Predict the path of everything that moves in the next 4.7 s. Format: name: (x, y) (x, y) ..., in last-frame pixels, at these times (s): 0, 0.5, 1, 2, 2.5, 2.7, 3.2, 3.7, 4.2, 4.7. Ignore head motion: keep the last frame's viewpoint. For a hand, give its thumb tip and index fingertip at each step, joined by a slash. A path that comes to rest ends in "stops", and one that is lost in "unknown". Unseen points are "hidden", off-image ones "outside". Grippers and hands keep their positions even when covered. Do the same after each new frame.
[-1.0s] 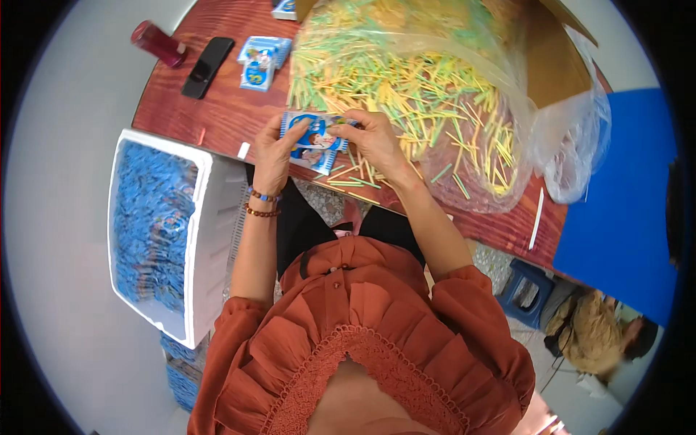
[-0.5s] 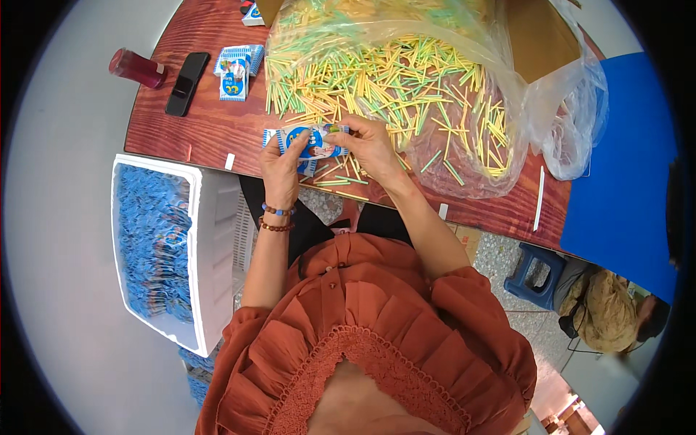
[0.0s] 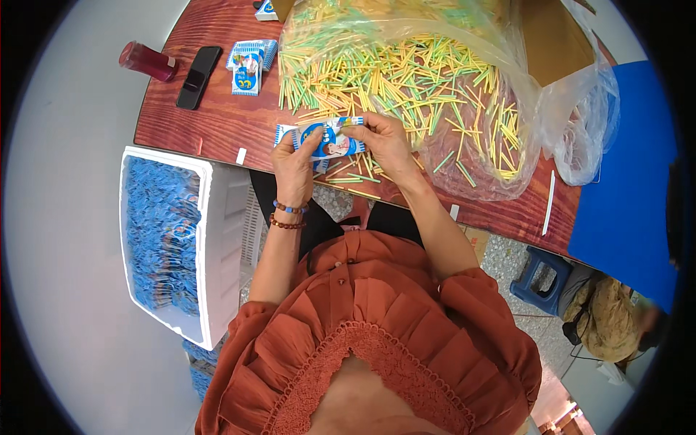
blue and white candy packet: (331, 138) (322, 131) (324, 131) (336, 144) (322, 131) (313, 133) (318, 125) (401, 56) (350, 53) (348, 71)
left hand: (317, 132)/(316, 128) (304, 123)/(316, 127) (305, 124)/(317, 125) (317, 128)/(331, 138) (294, 127)/(310, 133) (287, 129)/(302, 133) (296, 122)/(312, 125) (379, 45)/(393, 53) (341, 58)/(358, 60) (324, 68)/(340, 64)
right hand: (346, 129)/(343, 132) (360, 137)/(356, 118) (353, 138)/(351, 117) (357, 157)/(349, 148) (374, 83)/(401, 84) (376, 83)/(401, 85) (409, 81)/(409, 86) (388, 88)/(381, 84) (384, 66)/(372, 69) (421, 31)/(398, 28)

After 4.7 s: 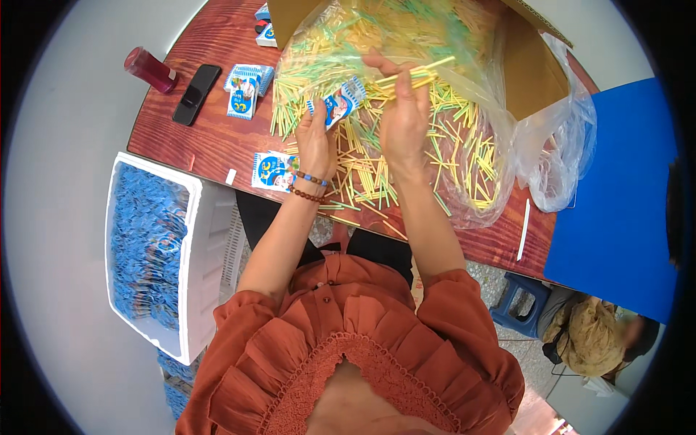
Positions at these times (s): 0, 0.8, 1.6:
bunch of yellow and green candy straws: (413, 75) (380, 80) hidden
left hand: (317, 98)/(332, 96) (315, 102)/(330, 108) (329, 102)/(349, 96)
right hand: (408, 72)/(388, 67) (374, 74)/(365, 62) (371, 63)/(353, 51)

